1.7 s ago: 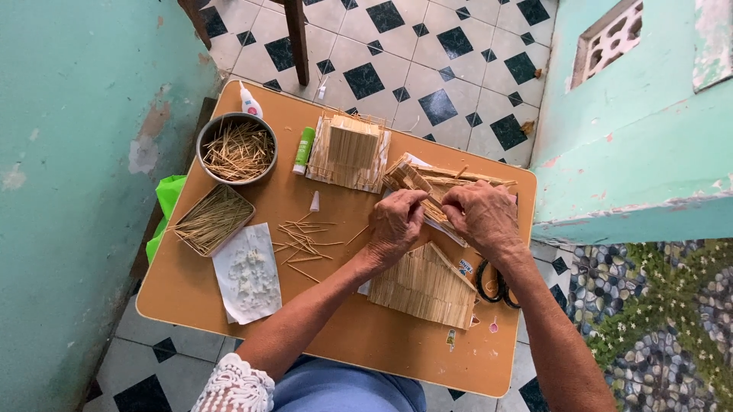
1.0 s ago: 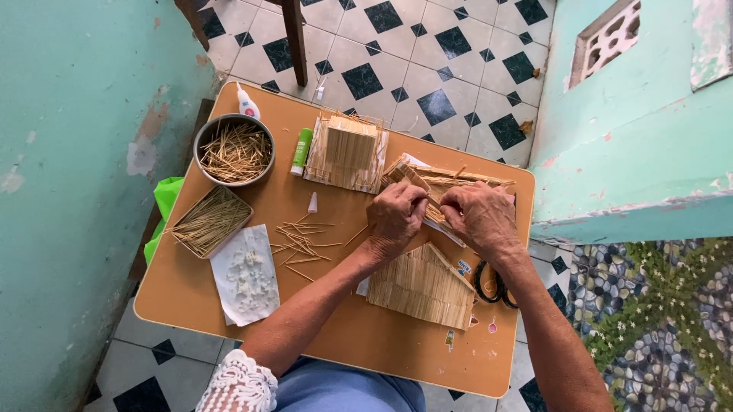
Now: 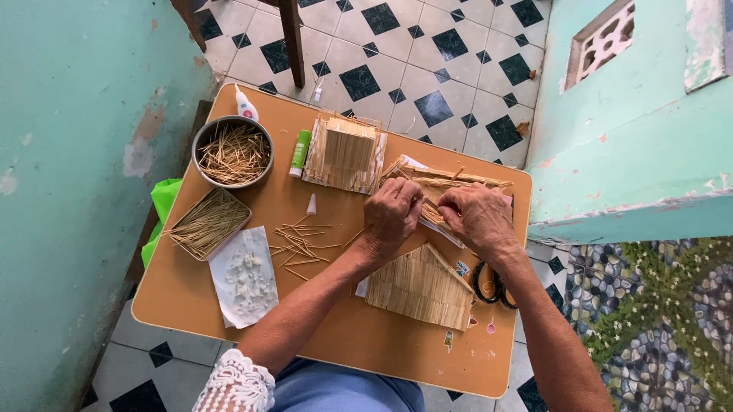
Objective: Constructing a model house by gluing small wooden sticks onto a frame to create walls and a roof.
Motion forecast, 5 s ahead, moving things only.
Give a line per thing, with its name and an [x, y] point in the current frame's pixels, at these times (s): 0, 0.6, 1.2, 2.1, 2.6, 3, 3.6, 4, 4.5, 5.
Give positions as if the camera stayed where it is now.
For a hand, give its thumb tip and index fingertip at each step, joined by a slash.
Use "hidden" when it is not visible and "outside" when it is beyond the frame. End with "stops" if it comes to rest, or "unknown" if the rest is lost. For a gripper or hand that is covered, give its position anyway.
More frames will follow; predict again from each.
small stick strip with white backing: [431, 206] [433, 209] [437, 208] [437, 207] [407, 194] [324, 217] [242, 219] [182, 254] [190, 272] [201, 272]
left hand: [418, 201]/[417, 199] [422, 197]/[426, 196] [424, 197]/[425, 200] [422, 198]/[424, 198] [417, 215]/[414, 200] [327, 215]/[335, 212] [258, 220]/[264, 206] [188, 247]/[192, 233] [197, 263]/[198, 254] [208, 263]/[209, 256]
right hand: [442, 208]/[445, 210] [444, 208]/[444, 212] [445, 209]/[447, 211] [447, 212]/[451, 211] [412, 210]/[414, 211] [341, 229]/[338, 226] [259, 236]/[255, 241] [250, 268]/[253, 272] [230, 277]/[242, 278] [237, 271]/[243, 270]

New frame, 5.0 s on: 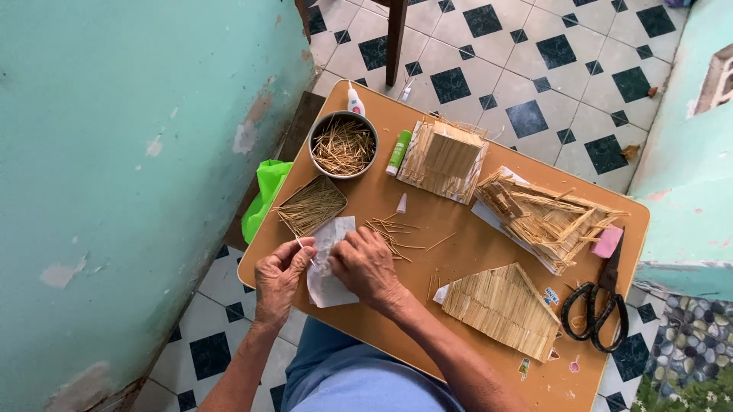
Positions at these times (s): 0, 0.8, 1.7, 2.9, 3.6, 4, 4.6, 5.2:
small stick strip with white backing: [306, 251] [314, 254] [486, 270] [487, 270] [484, 277] stops
left hand: [313, 244]/[312, 238] [321, 248]/[318, 234] [491, 272]/[491, 258] [494, 274]/[497, 266] [487, 275]/[491, 278] [491, 276]/[493, 280] [491, 283]/[493, 282] [487, 284]/[493, 284]
right hand: [333, 256]/[338, 256] [350, 262]/[356, 264] [499, 259]/[498, 256] [487, 257]/[496, 251] [483, 266]/[487, 269] [492, 266]/[491, 270] [499, 268]/[494, 270] [495, 273]/[494, 274]

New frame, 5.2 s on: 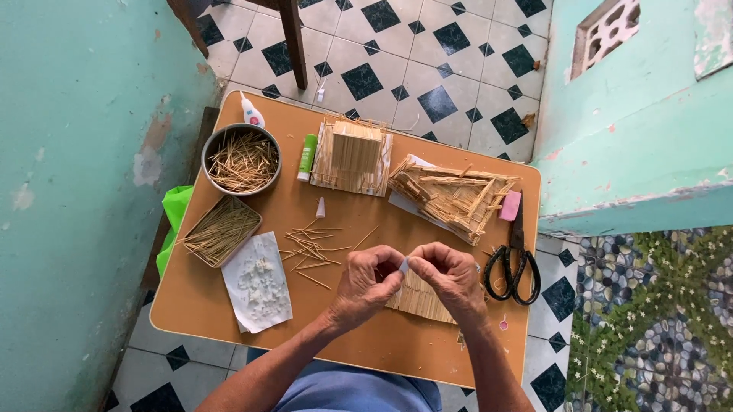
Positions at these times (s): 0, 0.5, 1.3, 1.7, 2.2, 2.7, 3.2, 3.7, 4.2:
small stick strip with white backing: [403, 267] [407, 276] [405, 282] [404, 280] [390, 265] [397, 267] stops
left hand: [402, 272]/[406, 271] [403, 278]/[411, 276] [401, 285]/[404, 286] [402, 288]/[406, 286] [395, 263]/[389, 261] [403, 267]/[395, 268] stops
right hand: [407, 260]/[408, 261] [408, 269]/[414, 273] [405, 273]/[408, 276] [408, 274]/[408, 272] [404, 281]/[406, 275] [404, 284]/[406, 286] [417, 286]/[407, 285] [409, 284]/[411, 291] [412, 278]/[407, 287]

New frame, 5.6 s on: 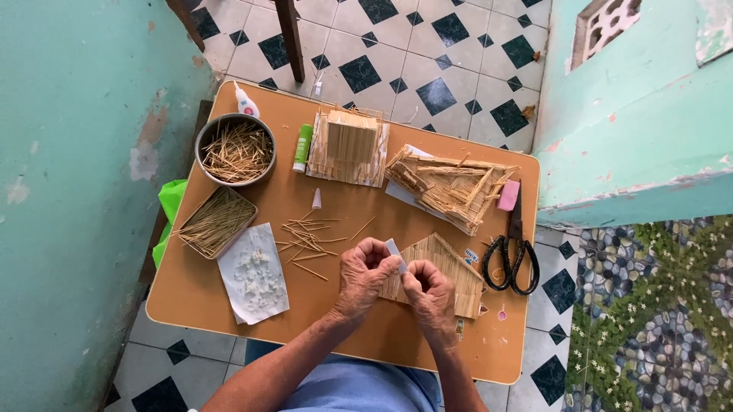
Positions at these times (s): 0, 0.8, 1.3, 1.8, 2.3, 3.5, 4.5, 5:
small stick strip with white backing: [396, 256] [397, 255] [398, 257] [396, 256] [399, 256] [410, 271] [411, 272] [409, 266]
left hand: [398, 259]/[390, 260] [397, 256]/[390, 257] [399, 258]/[392, 257] [397, 259]/[391, 257] [399, 259]/[393, 260] [411, 280]/[408, 278] [406, 278]/[407, 279] [403, 275]/[405, 274]
right hand: [403, 273]/[405, 279] [402, 276]/[404, 277] [416, 270]/[406, 274] [409, 274]/[404, 279] [407, 276]/[406, 280] [413, 264]/[411, 256] [412, 265]/[417, 268] [417, 259]/[414, 262]

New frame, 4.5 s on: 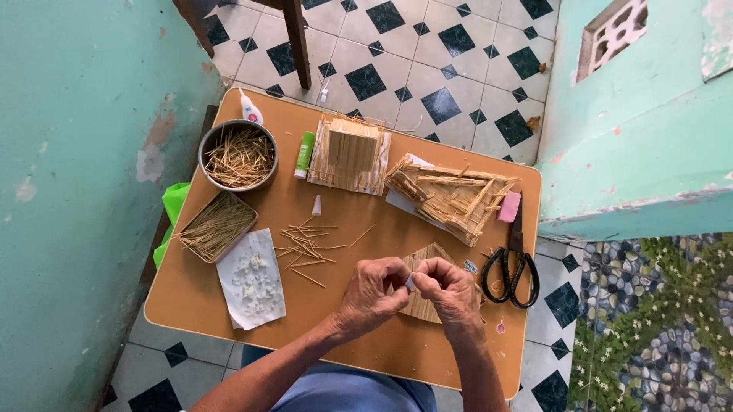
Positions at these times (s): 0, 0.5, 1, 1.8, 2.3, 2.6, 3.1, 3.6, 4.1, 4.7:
small stick strip with white backing: [409, 282] [406, 276] [397, 266] [436, 242] [437, 238] [441, 236] [446, 237] [443, 221] [446, 205] [447, 205]
left hand: [403, 288]/[404, 289] [400, 285]/[402, 284] [399, 270]/[394, 267] [436, 243]/[428, 238] [438, 238]/[431, 235] [446, 237]/[443, 233] [452, 232]/[446, 232] [434, 223]/[436, 218] [416, 200]/[430, 190] [423, 202]/[438, 188]
right hand: [410, 275]/[415, 278] [415, 269]/[412, 272] [438, 270]/[422, 255] [442, 272]/[467, 254] [444, 257]/[460, 247] [453, 252]/[461, 245] [460, 249]/[471, 237] [474, 213]/[485, 201] [467, 210]/[478, 195] [464, 215]/[479, 201]

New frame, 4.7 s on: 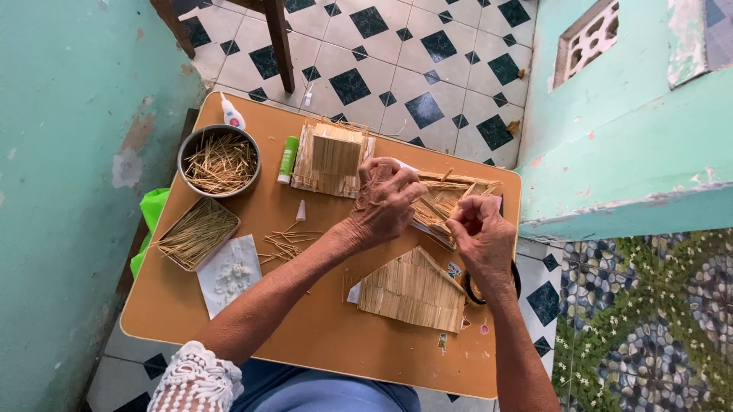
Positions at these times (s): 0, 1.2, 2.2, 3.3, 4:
left hand: [406, 207]/[420, 193] [412, 206]/[422, 197] [420, 200]/[423, 202] [423, 200]/[425, 200] [426, 194]/[431, 193]
right hand: [445, 219]/[459, 206] [449, 221]/[468, 209] [464, 217]/[469, 213] [447, 225]/[450, 207] [447, 218]/[451, 206]

